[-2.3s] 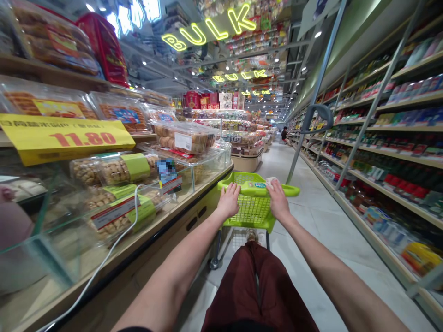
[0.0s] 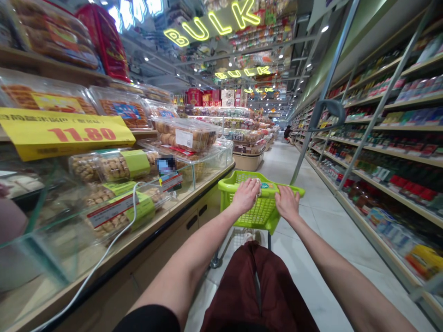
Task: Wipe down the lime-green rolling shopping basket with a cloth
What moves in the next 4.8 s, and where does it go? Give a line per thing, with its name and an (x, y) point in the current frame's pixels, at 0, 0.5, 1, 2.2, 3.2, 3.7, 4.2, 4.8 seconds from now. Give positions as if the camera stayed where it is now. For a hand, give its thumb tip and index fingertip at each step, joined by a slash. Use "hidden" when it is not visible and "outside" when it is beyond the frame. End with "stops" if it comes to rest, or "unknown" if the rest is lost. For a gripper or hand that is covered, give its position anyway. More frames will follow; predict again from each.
small white patterned cloth: (256, 185) (269, 188) (268, 186) (262, 187) (234, 181) (230, 181) (221, 179) (226, 176)
left hand: (254, 197)/(259, 183) (269, 196)/(275, 189) (265, 193)/(270, 186) (257, 196)/(266, 188) (232, 190)/(239, 182) (226, 188)/(233, 181) (221, 185)/(227, 180) (226, 184)/(231, 177)
right hand: (277, 194)/(277, 187) (276, 198)/(274, 187) (278, 201)/(278, 186) (279, 204)/(276, 189) (281, 204)/(278, 191) unknown

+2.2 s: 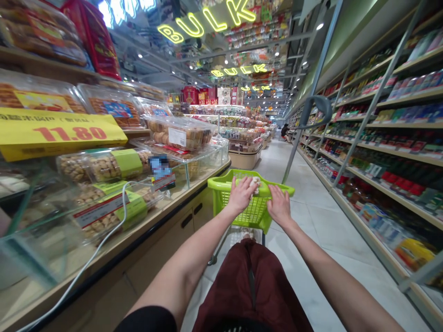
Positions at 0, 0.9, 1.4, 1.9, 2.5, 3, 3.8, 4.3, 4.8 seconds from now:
lime-green rolling shopping basket: (244, 200) (246, 201) (245, 200) (245, 193) (241, 196) (241, 197) (247, 198) (259, 197) (263, 195)
small white patterned cloth: (255, 184) (227, 179) (223, 179) (215, 176) (219, 174) (218, 176) (228, 180) (252, 185) (254, 181)
left hand: (250, 193)/(258, 185) (225, 188)/(232, 180) (219, 186)/(226, 179) (215, 183)/(220, 178) (219, 182)/(224, 175) (219, 184)/(224, 176) (225, 183)/(229, 179) (251, 191)/(255, 188) (252, 182)/(254, 180)

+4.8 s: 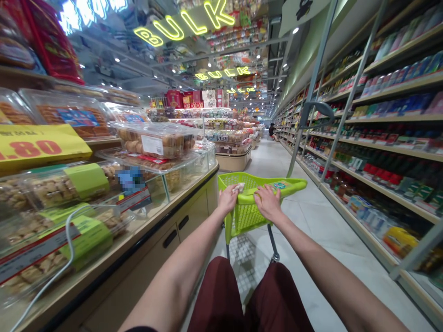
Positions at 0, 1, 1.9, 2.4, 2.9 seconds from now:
lime-green rolling shopping basket: (251, 203) (271, 214) (278, 220) stops
small white patterned cloth: (239, 187) (271, 204) (214, 210) (222, 211) (234, 212)
left hand: (237, 190)/(240, 187) (267, 213)/(274, 205) (214, 221)/(221, 212) (220, 221)/(227, 213) (229, 222)/(237, 213)
right hand: (255, 194)/(253, 194) (300, 215)/(300, 209) (261, 221)/(260, 220) (260, 221)/(258, 220) (260, 219)/(256, 218)

